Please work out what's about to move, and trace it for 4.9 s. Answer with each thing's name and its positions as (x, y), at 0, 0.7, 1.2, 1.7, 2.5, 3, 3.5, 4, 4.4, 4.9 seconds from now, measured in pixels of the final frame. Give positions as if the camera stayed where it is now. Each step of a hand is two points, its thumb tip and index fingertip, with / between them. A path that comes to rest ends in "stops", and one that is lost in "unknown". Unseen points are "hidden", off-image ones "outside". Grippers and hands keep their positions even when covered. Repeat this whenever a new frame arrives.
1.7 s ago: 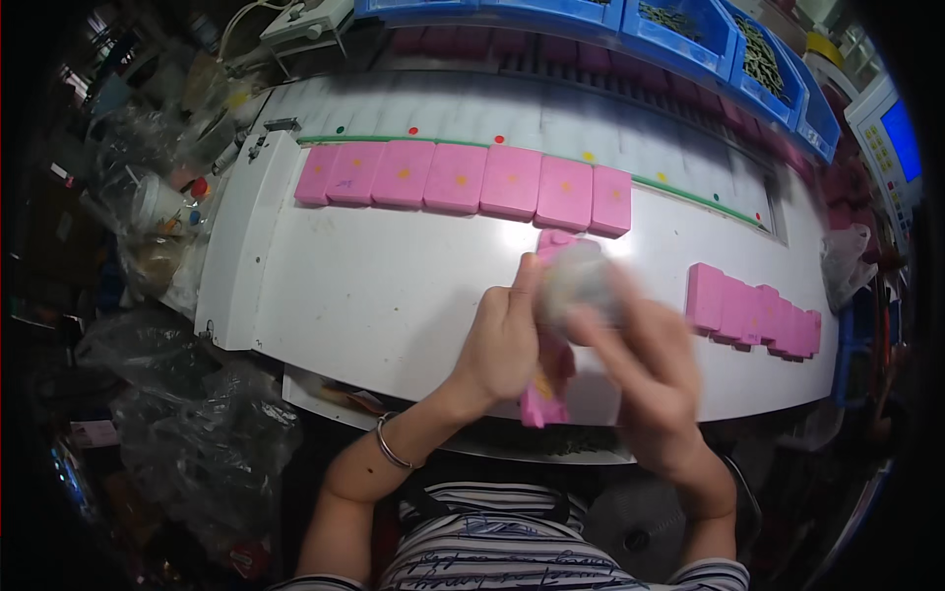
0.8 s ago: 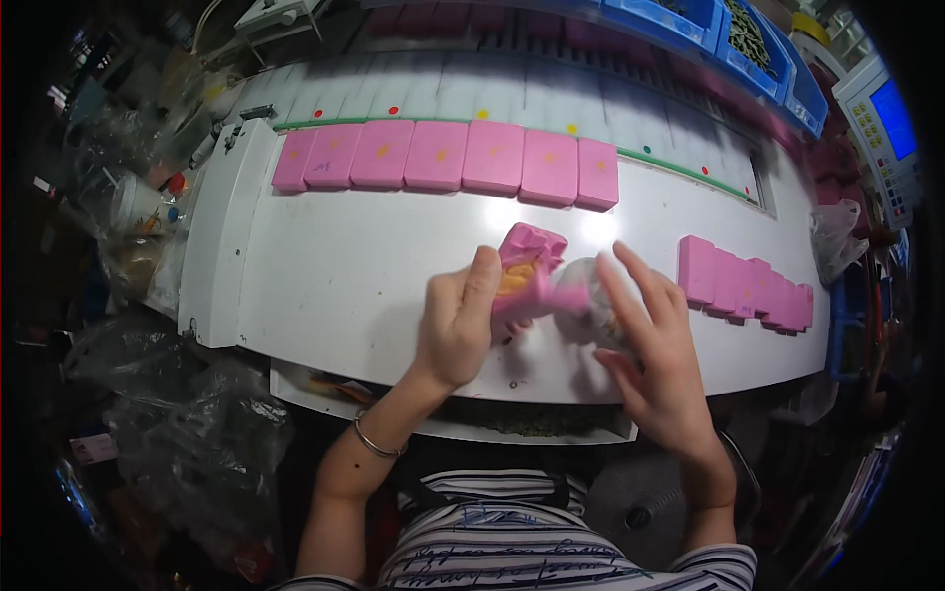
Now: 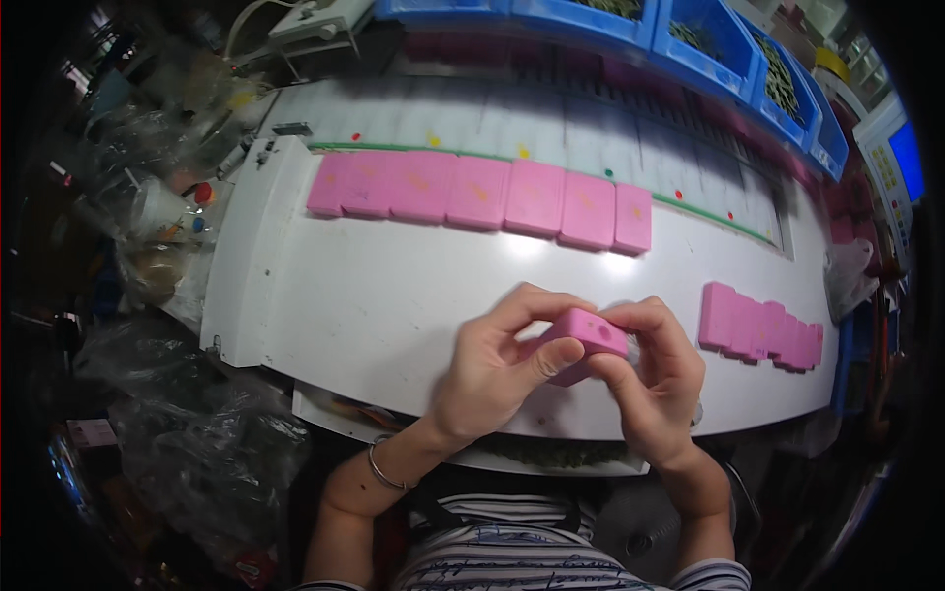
white cloth powder pouch: (633, 386) (645, 416) stops
pink rubber mold: (585, 343) (341, 81) (314, 90) (314, 90) hidden hidden hidden hidden hidden hidden
pink rubber mold: (632, 219) (632, 219) (635, 221) (628, 274) (628, 335) stops
pink rubber mold: (588, 210) (588, 210) (592, 212) (581, 269) (582, 331) stops
pink rubber mold: (534, 198) (534, 198) (540, 200) (525, 254) hidden hidden (520, 323) stops
pink rubber mold: (477, 192) (477, 192) (484, 194) (466, 249) hidden hidden (460, 321) stops
pink rubber mold: (421, 186) (421, 186) (428, 187) (409, 240) (404, 311) stops
pink rubber mold with blue writing: (368, 182) (368, 182) (379, 186) (362, 235) (349, 305) stops
pink rubber mold: (716, 316) (716, 316) (716, 316) (716, 316) (716, 316) hidden hidden hidden (370, 171) (364, 177)
pink rubber mold: (741, 325) (741, 325) (741, 325) (741, 325) (741, 325) (635, 264) (476, 192) (414, 187) hidden hidden
pink rubber mold with blue writing: (758, 332) (758, 332) (758, 332) (758, 332) (758, 332) (737, 300) (518, 207) (451, 197) (457, 195) hidden
pink rubber mold: (774, 328) (774, 328) (774, 328) (774, 328) (774, 328) (759, 305) (566, 209) (498, 198) (496, 198) hidden
pink rubber mold: (789, 338) (789, 338) (789, 338) (789, 338) (789, 338) (779, 323) (611, 228) (546, 209) (544, 209) hidden
pink rubber mold: (800, 344) (800, 344) (800, 344) (800, 344) (800, 344) (793, 334) (651, 239) (591, 219) (586, 220) hidden
pink rubber mold: (811, 346) hidden hidden hidden hidden (819, 346) (700, 249) (637, 235) (641, 222) hidden
left hand: (581, 345)/(585, 298) (346, 104)/(332, 89) (392, 155)/(354, 153) (374, 212)/(338, 202) (613, 321)/(626, 264) (700, 314)/(724, 259) (473, 240)/(472, 155) (433, 239)/(440, 141) (476, 244)/(494, 146) (658, 210)/(683, 160)
right hand: (590, 361)/(607, 325) (681, 348)/(674, 330) (641, 235)/(650, 198) (636, 277)/(643, 248) (806, 332)/(822, 320) (774, 368)/(807, 316) (658, 281)/(689, 217) (602, 272)/(620, 189) (601, 261)/(637, 181) (617, 235)/(640, 191)

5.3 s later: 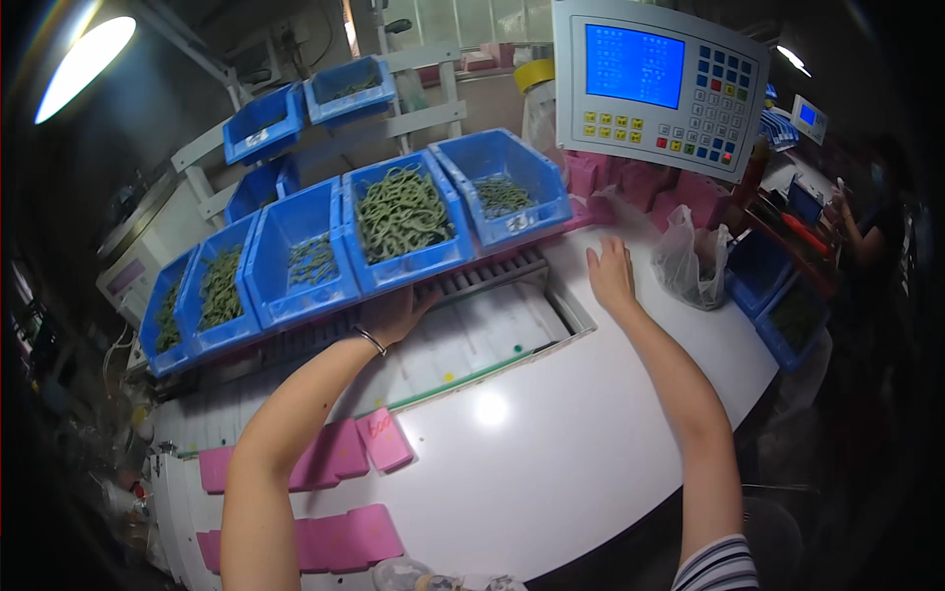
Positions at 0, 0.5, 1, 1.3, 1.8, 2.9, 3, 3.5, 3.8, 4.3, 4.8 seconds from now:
pink rubber mold: (375, 532) (375, 532) (375, 532) (375, 532) hidden (352, 571) (356, 580) (348, 570) (361, 586) outside outside
pink rubber mold: hidden hidden hidden hidden (439, 447) (433, 469) stops
pink rubber mold: hidden hidden (498, 287) (514, 341) (543, 432) (509, 456) stops
pink rubber mold: hidden hidden (533, 275) (545, 327) (576, 422) (546, 448) stops
pink rubber mold: hidden hidden (556, 253) (565, 300) (597, 405) (544, 451) stops
pink rubber mold: hidden hidden (573, 240) (582, 283) (625, 391) (578, 437) stops
pink rubber mold: hidden hidden (586, 229) (595, 266) (636, 386) (618, 420) stops
straight green wax piece: hidden hidden hidden hidden hidden hidden hidden (334, 560) (328, 568) (328, 590) outside
left hand: (435, 297)/(420, 259) (456, 273)/(452, 240) (498, 314)/(473, 273) (513, 371)/(484, 325) (532, 471)/(508, 410) (329, 585)/(370, 571) (313, 575)/(365, 580) (304, 564)/(361, 553) (296, 559)/(352, 564) (296, 568)/outside (307, 567)/outside
right hand: (591, 249)/(601, 241) (588, 202)/(591, 198) (582, 217)/(587, 208) (595, 245)/(599, 237) (668, 346)/(678, 326) outside/(276, 567) outside/(288, 570) outside outside (327, 579)/(329, 574) (330, 589)/(340, 590)

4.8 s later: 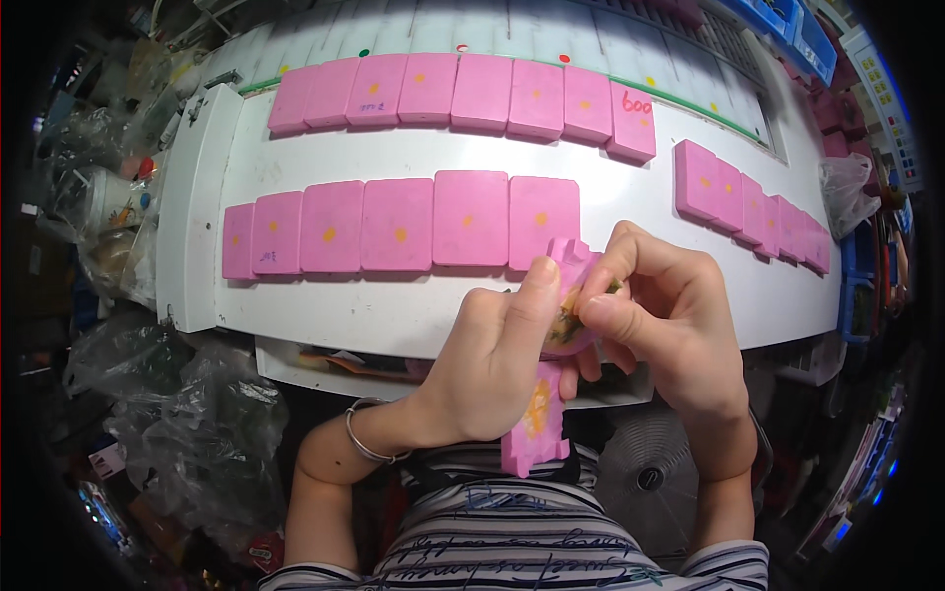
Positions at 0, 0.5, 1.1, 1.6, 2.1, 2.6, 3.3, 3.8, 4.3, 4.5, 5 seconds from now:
pink rubber mold: (552, 352) (549, 349) (473, 408) (358, 408) (416, 436) (437, 437) (439, 431) (358, 395) (408, 405) (449, 392) (509, 362)
straight green wax piece: (573, 316) (585, 339) (518, 324) (331, 325) (395, 358) (424, 356) (432, 339) (328, 313) (414, 337) (456, 330) (494, 297)
left hand: (544, 253)/(602, 335) (534, 249)/(594, 332) (488, 355)/(505, 333) (331, 351)/(347, 319) (402, 390)/(407, 352) (419, 395)/(429, 358) (428, 380)/(442, 349) (335, 345)/(344, 314) (406, 359)/(407, 329) (450, 353)/(451, 319) (512, 316)/(514, 297)
right hand: (580, 308)/(585, 310) (586, 312)/(585, 315) (537, 325)/(522, 300) (440, 380)/(430, 364) (473, 396)/(461, 373) (468, 404)/(452, 371) (478, 386)/(472, 357) (449, 397)/(441, 388) (459, 377)/(452, 355) (479, 330)/(472, 302) (536, 322)/(543, 305)

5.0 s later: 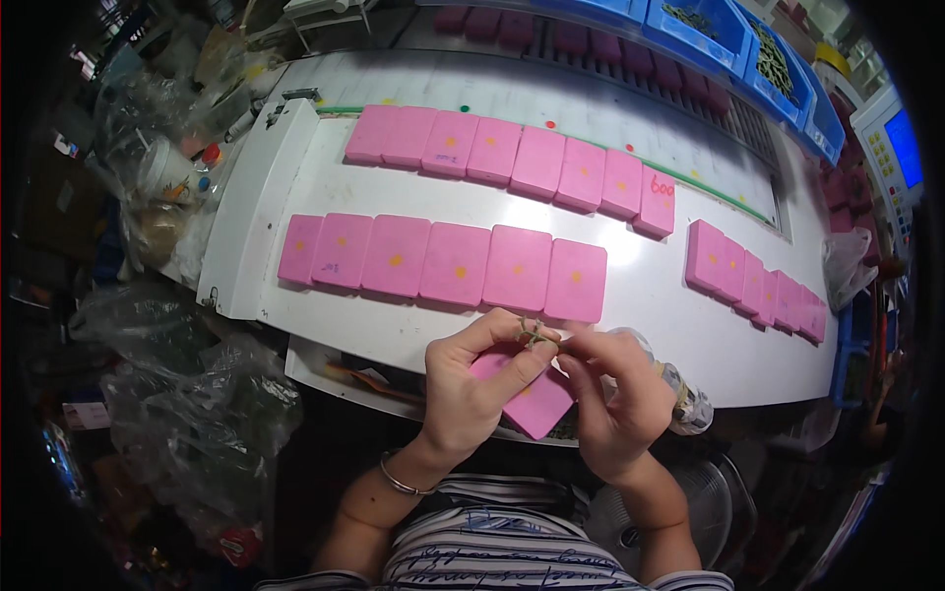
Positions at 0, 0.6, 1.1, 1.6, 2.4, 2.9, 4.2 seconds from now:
white cloth powder pouch: (672, 390) (672, 390) (672, 390) (672, 390) (639, 347) (619, 301) (706, 335)
pink rubber mold: (532, 394) (522, 412) (567, 402) (550, 378) (561, 335) (572, 343) (637, 315)
straight green wax piece: (533, 334) (543, 362) (610, 356) hidden hidden hidden hidden
left hand: (545, 351)/(548, 336) (546, 380)/(547, 367) (590, 364)/(591, 355) (558, 298)/(578, 317) (546, 251)/(594, 308) (549, 245)/(601, 302) (639, 304)/(634, 297)
right hand: (564, 358)/(574, 342) (571, 387)/(559, 410) (651, 370)/(642, 369) (847, 301)/(844, 295) (663, 387)/(659, 328) (626, 351)/(615, 305) (663, 334)/(659, 300)

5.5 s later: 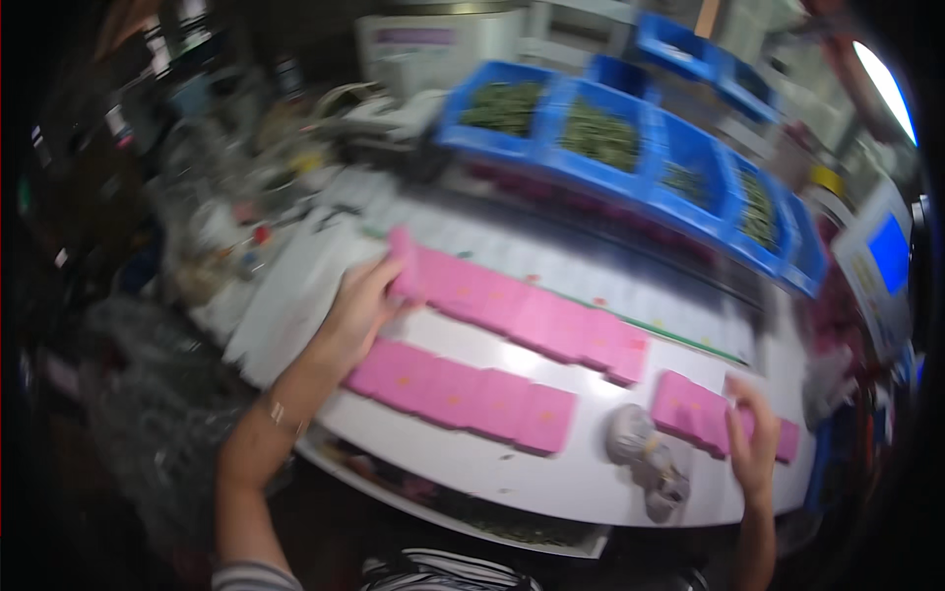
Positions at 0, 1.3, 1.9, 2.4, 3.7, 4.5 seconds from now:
pink rubber mold: (546, 418) (567, 431) (518, 460) (509, 465) (492, 507) (394, 497)
curved green wax piece: hidden hidden (543, 426) (528, 442) (533, 485) (382, 446)
left hand: (389, 258)/(410, 265) (552, 424)/(572, 431) (522, 407)/(554, 443) (517, 408)/(542, 461) (525, 490)/(542, 478) (396, 455)/(405, 454)
right hand: (730, 410)/(729, 387) (534, 470)/(591, 419) (569, 419)/(564, 407) (550, 439)/(555, 431) (571, 510)/(576, 543) (409, 514)/(396, 494)

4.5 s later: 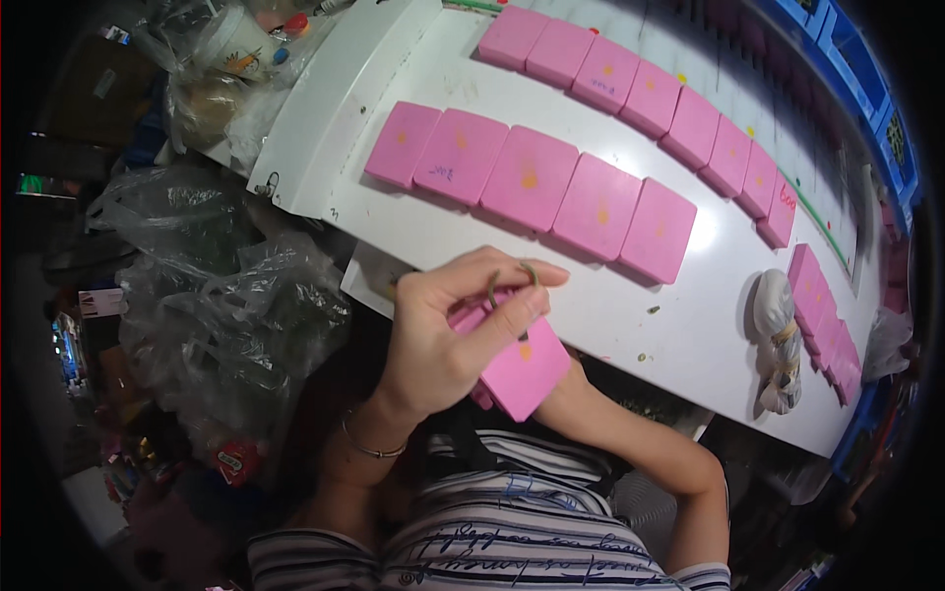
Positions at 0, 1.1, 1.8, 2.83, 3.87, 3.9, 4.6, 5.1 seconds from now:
pink rubber mold: (517, 359) (601, 442) (610, 432) (609, 410) (616, 412) (615, 412) (621, 420) (615, 406)
curved green wax piece: (511, 276) (630, 356) (632, 351) (634, 358) (642, 356) (641, 356) (646, 362) (649, 361)
left hand: (535, 292)/(545, 289) (634, 388)/(639, 393) (649, 389)/(673, 341) (650, 383)/(665, 344) (656, 381)/(669, 345) (654, 383)/(669, 346) (660, 394)/(673, 356) (656, 391)/(681, 349)
right hand: (504, 369)/(488, 340) (678, 377)/(687, 365) (680, 380)/(694, 366) (684, 374)/(703, 360) (679, 407)/(695, 374) (679, 408)/(692, 371) (680, 411)/(705, 369) (681, 393)/(711, 356)

